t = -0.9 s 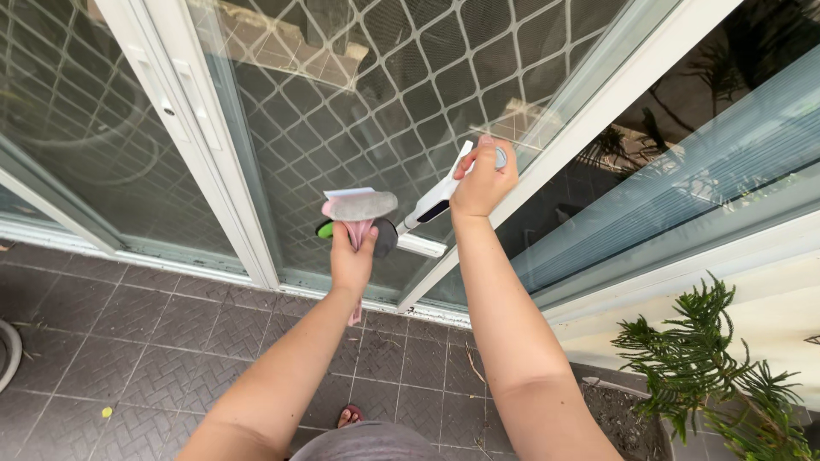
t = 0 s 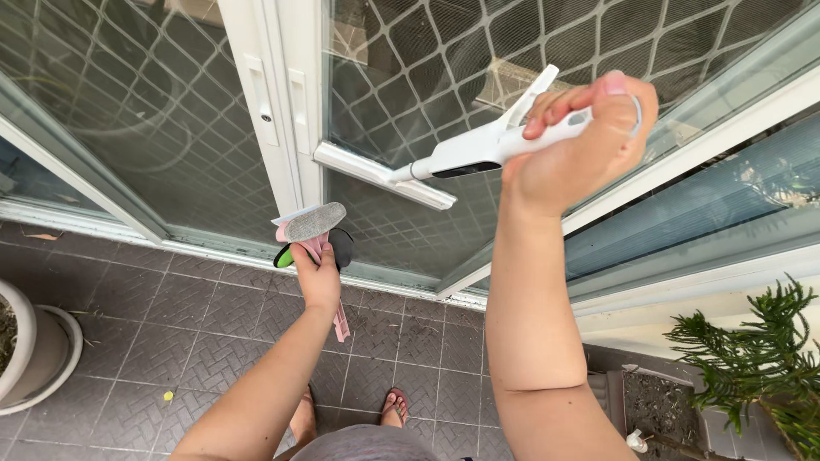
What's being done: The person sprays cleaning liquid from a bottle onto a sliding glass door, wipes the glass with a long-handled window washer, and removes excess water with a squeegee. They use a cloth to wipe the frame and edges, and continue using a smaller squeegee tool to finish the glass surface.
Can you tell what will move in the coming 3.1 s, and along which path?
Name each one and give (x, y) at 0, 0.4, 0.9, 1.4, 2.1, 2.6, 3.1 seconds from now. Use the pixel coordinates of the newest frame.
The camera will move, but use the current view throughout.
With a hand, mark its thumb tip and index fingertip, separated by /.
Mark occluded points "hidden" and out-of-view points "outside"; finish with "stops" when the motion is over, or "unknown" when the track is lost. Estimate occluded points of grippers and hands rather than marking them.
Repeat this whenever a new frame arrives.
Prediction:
white long-handled spray window washer: (471, 151) (396, 169) (385, 204) (412, 227) (377, 229) (382, 228) (383, 226)
bunch of pink squeegee and green-black scrubbers: (313, 239) (272, 229) (341, 260) (377, 232) (316, 269) (305, 274) (304, 278)
left hand: (328, 246)/(304, 231) (286, 237)/(258, 222) (354, 250)/(327, 243) (398, 216)/(384, 210) (328, 258)/(308, 257) (311, 266)/(297, 265) (312, 271)/(298, 273)
right hand: (586, 102)/(570, 106) (464, 130)/(456, 129) (421, 187)/(406, 189) (454, 219)/(440, 227) (394, 219)/(389, 227) (401, 223)/(404, 225) (401, 230)/(399, 231)

